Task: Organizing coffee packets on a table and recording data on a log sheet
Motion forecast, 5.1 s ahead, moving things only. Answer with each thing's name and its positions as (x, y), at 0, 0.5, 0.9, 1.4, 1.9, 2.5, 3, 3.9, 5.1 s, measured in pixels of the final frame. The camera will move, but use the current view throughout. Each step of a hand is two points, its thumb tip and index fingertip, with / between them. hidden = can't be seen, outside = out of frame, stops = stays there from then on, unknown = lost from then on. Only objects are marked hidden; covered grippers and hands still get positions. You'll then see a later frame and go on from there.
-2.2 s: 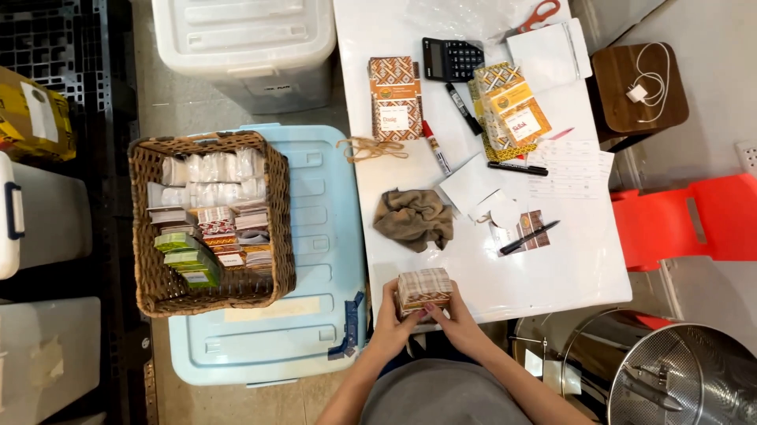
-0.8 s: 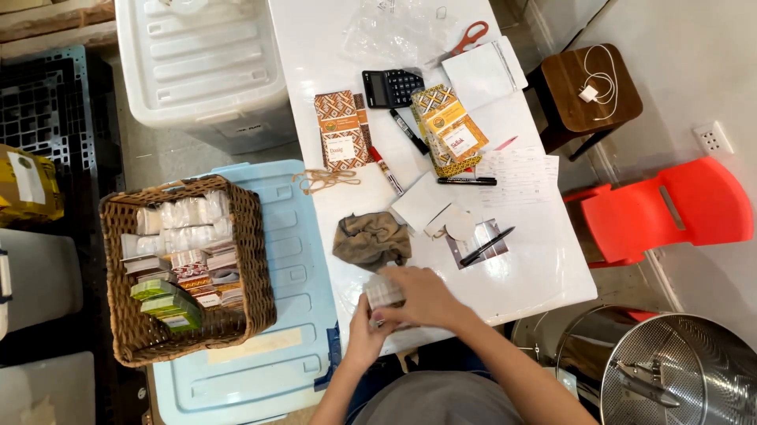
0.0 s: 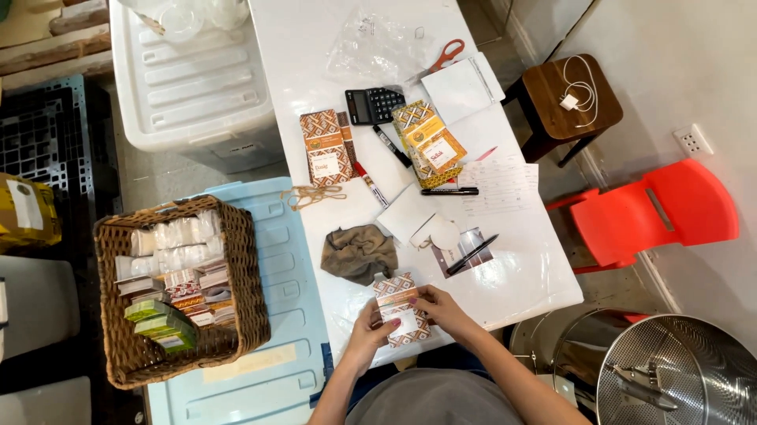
stack of brown patterned coffee packets: (401, 309) (393, 288) (397, 287) (396, 302) (380, 300) (383, 294) (378, 290) (378, 290) (399, 313)
white plastic mailer bag with grey lining: (462, 89) (462, 89) (462, 89) (462, 89) (462, 89) (513, 51) (359, 335) (358, 352) (375, 368)
left hand: (398, 320)/(392, 299) (392, 301)/(371, 280) (398, 299)/(373, 276) (396, 313)/(371, 293) (380, 307)/(355, 299) (372, 299)/(353, 294) (353, 348)/(348, 342) (361, 373)/(338, 355) (356, 377)/(361, 358)
right hand: (410, 298)/(407, 298) (396, 275)/(401, 276) (400, 273)/(404, 274) (445, 237)/(439, 230) (470, 87)/(510, 63) (506, 102)/(511, 84) (396, 293)/(391, 279) (375, 342)/(373, 342) (393, 314)/(386, 281)

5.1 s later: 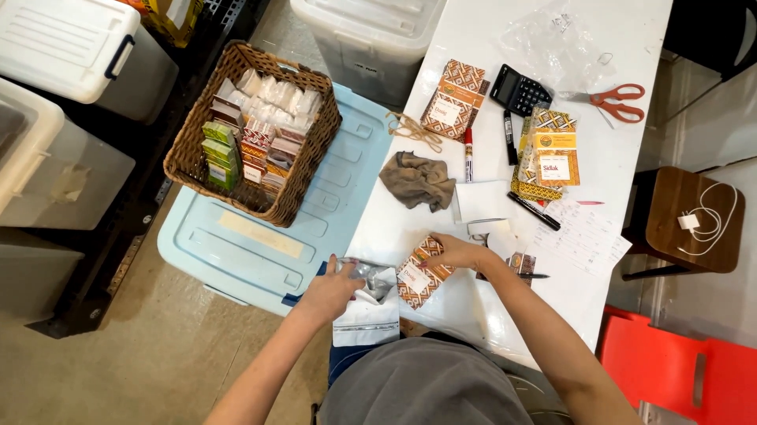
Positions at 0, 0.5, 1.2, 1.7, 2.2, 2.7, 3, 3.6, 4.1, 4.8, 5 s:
stack of brown patterned coffee packets: (423, 272) (433, 245) (420, 258) (427, 255) (437, 238) (420, 280) (412, 286) (405, 309) (423, 289) (430, 276) (431, 273)
white plastic mailer bag with grey lining: (365, 303) (367, 298) (392, 299) (388, 289) (411, 280) (410, 290) (405, 280) (396, 306) (414, 288) (428, 281) (427, 276)
left hand: (348, 297)/(362, 286) (348, 298)/(358, 286) (377, 294)/(387, 284) (403, 276)/(400, 276) (399, 288)/(388, 300) (406, 307)/(394, 316) (406, 297)/(388, 306) (359, 307)/(386, 287) (384, 290)/(405, 254) (405, 294)/(418, 246) (399, 291)/(416, 242)
right hand: (417, 269)/(425, 242) (429, 261)/(434, 234) (428, 267)/(427, 243) (418, 269)/(423, 247) (430, 251)/(441, 230) (424, 300)/(417, 270) (428, 301)/(413, 286) (429, 322)/(414, 322) (448, 299)/(428, 296) (446, 281)/(430, 282) (444, 284)/(426, 264)

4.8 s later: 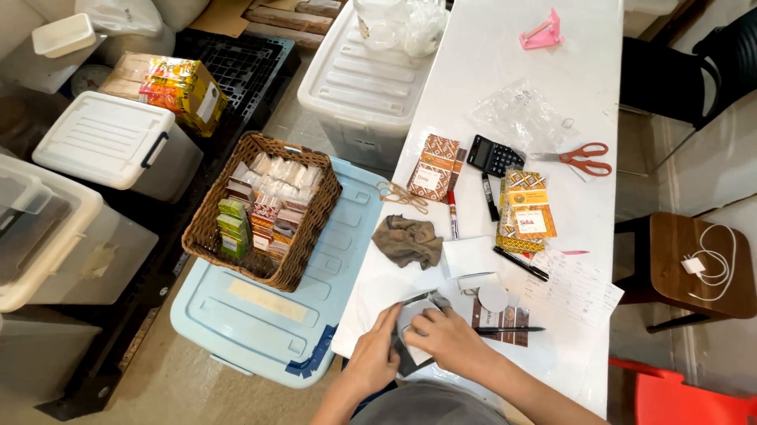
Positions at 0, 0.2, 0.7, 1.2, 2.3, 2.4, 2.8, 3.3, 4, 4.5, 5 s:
stack of brown patterned coffee packets: (415, 328) (418, 326) (402, 324) (396, 317) (418, 313) (419, 312) (421, 309) stops
white plastic mailer bag with grey lining: (416, 334) (415, 330) (402, 326) (392, 320) (417, 316) (419, 315) (421, 310) (422, 306) (424, 315) (423, 304) (422, 303)
left hand: (393, 348)/(403, 300) (387, 346)/(400, 296) (382, 341)/(394, 291) (367, 334)/(382, 286) (384, 322)/(401, 283) (392, 319)/(405, 282) (396, 316)/(405, 281) (392, 315)/(405, 280) (397, 322)/(408, 283) (414, 312)/(410, 288) unknown
right hand: (434, 334)/(417, 336) (434, 337)/(413, 318) (422, 326)/(395, 312) (411, 327)/(394, 311) (429, 291)/(425, 276) (520, 209)/(529, 166) (560, 155)/(591, 115) (556, 159)/(592, 122) (578, 138)/(612, 100) (555, 150)/(571, 129) (547, 147)/(569, 127)

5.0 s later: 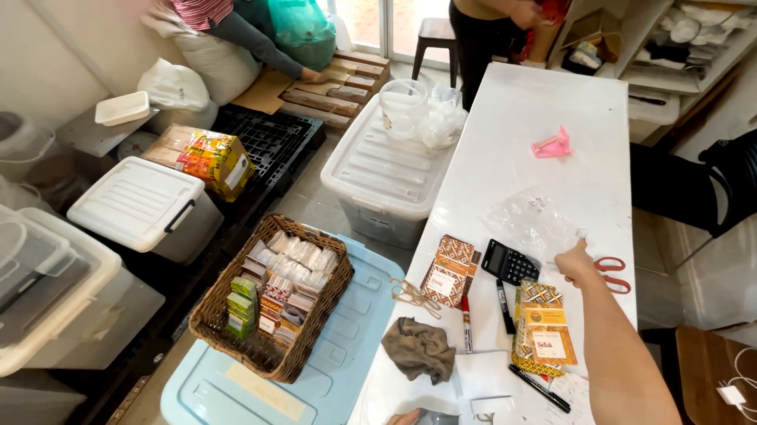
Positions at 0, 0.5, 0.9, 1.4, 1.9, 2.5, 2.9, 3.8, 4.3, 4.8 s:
right hand: (563, 262)/(583, 242) (569, 270)/(596, 247) (530, 320)/(550, 285) (491, 361)/(494, 337) outside outside outside outside outside outside

